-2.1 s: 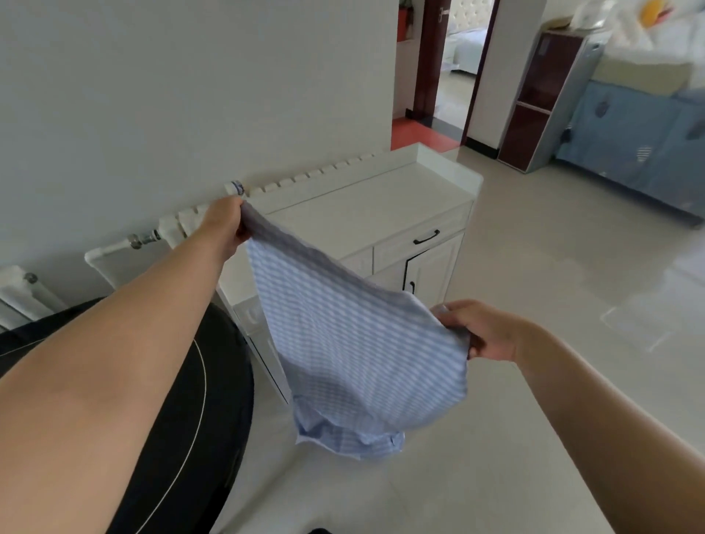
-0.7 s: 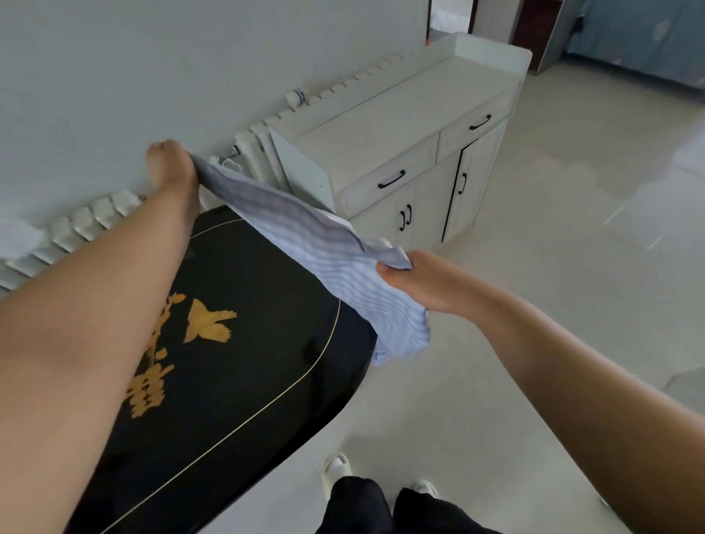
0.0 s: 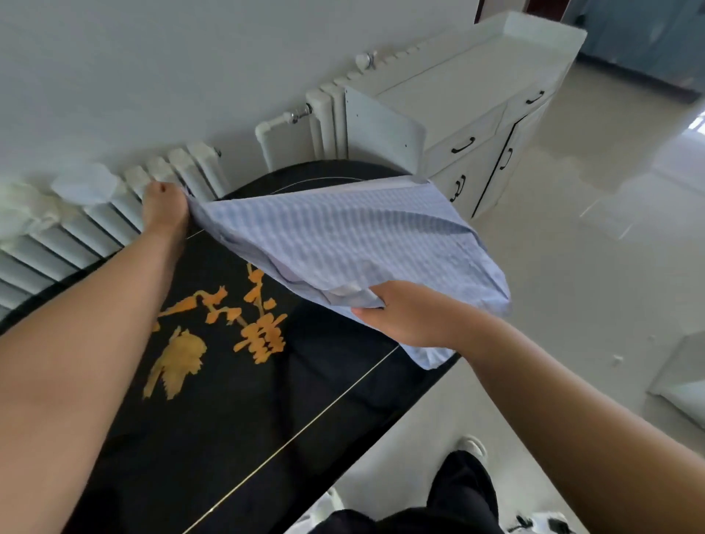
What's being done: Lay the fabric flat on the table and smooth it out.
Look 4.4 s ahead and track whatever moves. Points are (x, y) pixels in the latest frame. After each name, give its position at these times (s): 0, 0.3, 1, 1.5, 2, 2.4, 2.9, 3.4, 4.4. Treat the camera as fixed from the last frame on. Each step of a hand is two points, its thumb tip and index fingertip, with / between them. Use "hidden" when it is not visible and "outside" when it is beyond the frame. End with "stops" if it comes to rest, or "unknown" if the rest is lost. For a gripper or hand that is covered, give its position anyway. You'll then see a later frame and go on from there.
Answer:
blue and white checked fabric: (391, 242) (330, 282) (252, 346) (235, 376) (240, 369) (213, 405) (141, 440) (209, 404) (305, 344)
left hand: (168, 191)/(188, 193) (118, 258)/(113, 269) outside (45, 484)/(50, 501) outside outside outside (224, 460)/(206, 425) (418, 293)/(395, 300)
right hand: (352, 302)/(372, 327) (241, 371)/(238, 361) (74, 527)/(70, 513) outside (170, 468)/(179, 423) (174, 490)/(175, 444) (151, 510)/(153, 463) (247, 422)/(249, 396) (458, 269)/(468, 278)

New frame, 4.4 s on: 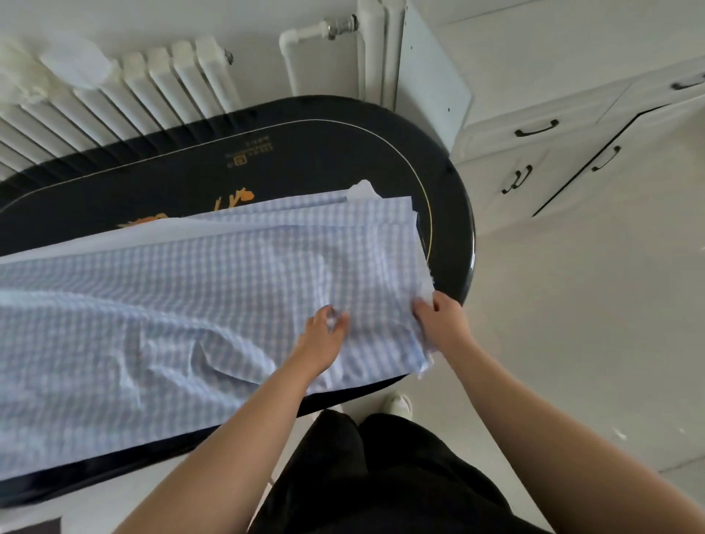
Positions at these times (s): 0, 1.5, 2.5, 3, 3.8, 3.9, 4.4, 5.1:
blue and white checked fabric: (187, 325) (201, 290) (206, 286) (207, 282) (226, 287) (224, 294) (194, 311) (154, 338)
left hand: (349, 312)/(333, 304) (333, 299)/(288, 301) (333, 295)/(285, 281) (331, 296)/(286, 286) (333, 294)/(286, 287) (333, 295)/(286, 288) (280, 308)/(257, 299) (216, 423)/(178, 406)
right hand: (414, 299)/(421, 315) (343, 184)/(350, 197) (386, 188)/(375, 182) (387, 170)/(382, 162) (405, 205)/(413, 190) (412, 236)/(418, 225) (408, 321)/(408, 332) (405, 314)/(399, 297)

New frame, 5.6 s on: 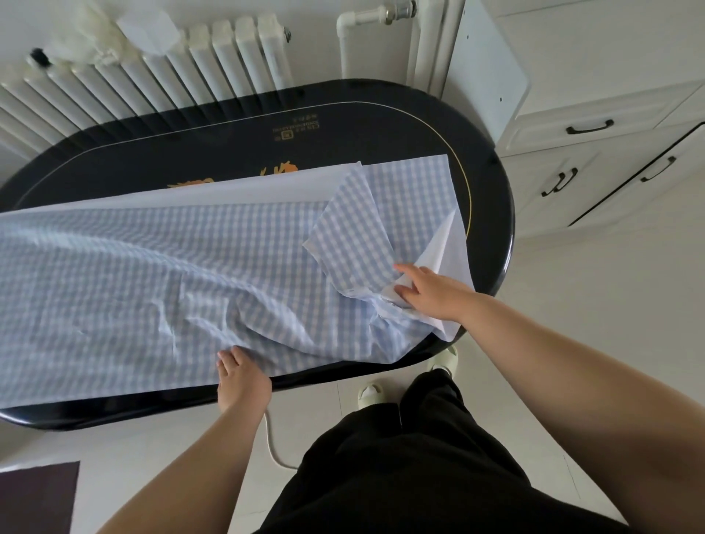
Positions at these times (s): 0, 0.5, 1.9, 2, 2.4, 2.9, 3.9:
blue and white checked fabric: (198, 288) (206, 281) (227, 283) (227, 285) (229, 281) (234, 279) (236, 277)
left hand: (247, 377)/(225, 345) (252, 367)/(228, 338) (262, 358)/(258, 342) (265, 360)/(251, 341) (282, 354)/(241, 346) (283, 355)/(242, 346) (282, 350)/(236, 343)
right hand: (396, 286)/(392, 266) (395, 291)/(402, 293) (466, 346)/(459, 360) (475, 332)/(464, 325) (487, 280)/(496, 295) (485, 336)/(491, 337) (489, 308)/(491, 312)

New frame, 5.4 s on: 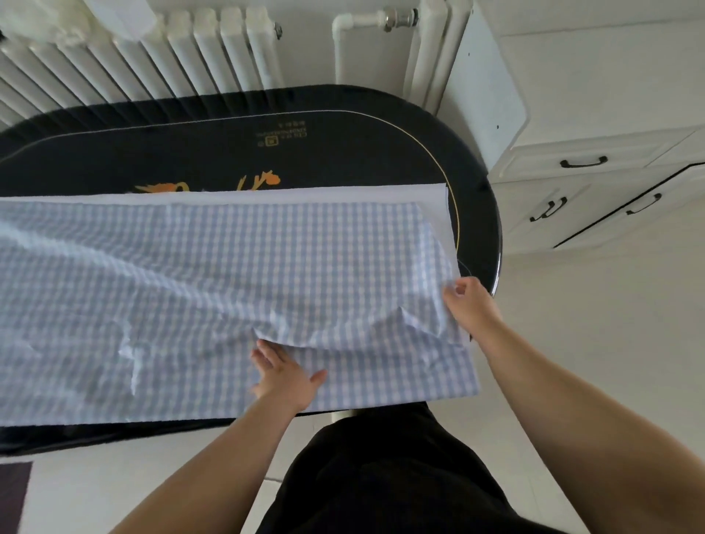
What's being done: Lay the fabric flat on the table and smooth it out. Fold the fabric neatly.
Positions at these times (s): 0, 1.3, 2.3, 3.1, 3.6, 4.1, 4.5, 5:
blue and white checked fabric: (198, 303) (213, 291) (215, 298) (290, 288) (206, 313) (134, 327) (137, 325) (204, 276)
left hand: (323, 365)/(269, 339) (328, 322)/(309, 268) (337, 355)/(337, 312) (430, 347)/(426, 304) (282, 231)/(307, 245) (144, 318)/(144, 326) (151, 321)/(154, 331) (228, 263)/(241, 265)
right hand: (444, 287)/(452, 287) (447, 262)/(464, 261) (447, 323)/(460, 340) (514, 226)/(502, 203) (303, 341)/(277, 283) (348, 299)/(377, 295) (334, 301)/(338, 319) (403, 196)/(403, 204)

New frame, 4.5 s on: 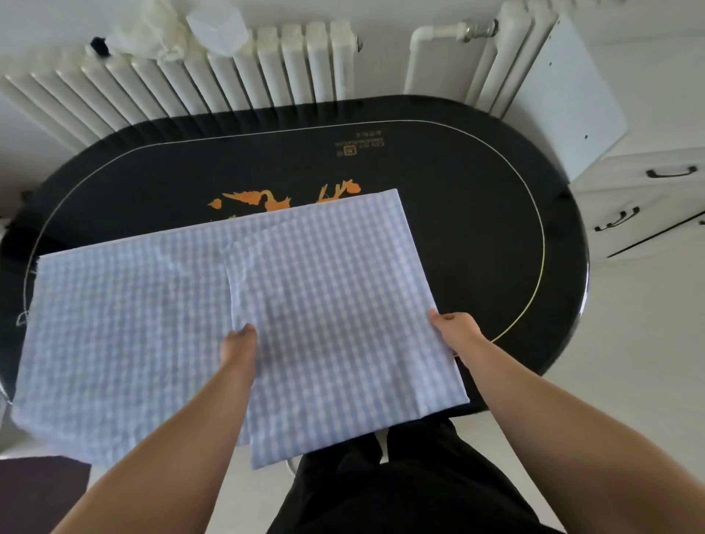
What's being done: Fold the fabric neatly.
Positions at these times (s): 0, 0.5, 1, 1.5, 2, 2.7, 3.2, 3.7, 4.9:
blue and white checked fabric: (242, 328) (305, 283) (304, 280) (265, 295) (254, 296) (251, 292) (247, 293) (251, 293) (298, 274)
left hand: (249, 325)/(247, 334) (322, 270)/(330, 272) (259, 242)/(257, 231) (142, 319)/(142, 314) (116, 349)/(112, 359) (97, 350)/(98, 356) (93, 344)/(91, 350) (126, 384)/(82, 421) (358, 306)/(347, 280)
right hand: (431, 311)/(431, 328) (508, 208)/(502, 215) (379, 285)/(363, 282) (299, 345)/(293, 337) (281, 344)/(280, 339) (278, 342)/(281, 339) (274, 342)/(279, 340) (274, 413)/(245, 390) (373, 275)/(362, 298)

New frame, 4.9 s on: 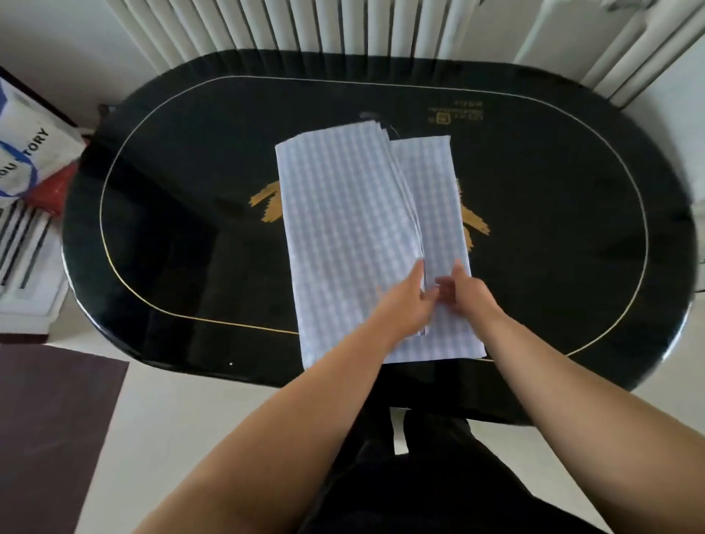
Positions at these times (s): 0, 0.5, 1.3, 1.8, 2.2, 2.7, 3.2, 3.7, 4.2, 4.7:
blue and white checked fabric: (372, 242) (386, 244) (390, 245) (392, 245) (395, 242) (399, 244) (408, 241) (416, 270) stops
left hand: (434, 289)/(425, 259) (380, 361)/(368, 304) (385, 364)/(389, 325) (440, 370)/(428, 315) (429, 351)/(431, 312) (352, 311)/(356, 284) (338, 307)/(335, 306) (335, 305)/(336, 333) (367, 310)/(372, 276) (385, 315)/(388, 279)
right hand: (452, 260)/(432, 282) (444, 299)/(451, 310) (472, 320)/(469, 328) (482, 302)/(477, 315) (488, 301)/(475, 251) (476, 309)/(450, 285) (487, 315)/(484, 326) (493, 307)/(491, 343) (486, 297)/(487, 322) (480, 279)/(504, 296)

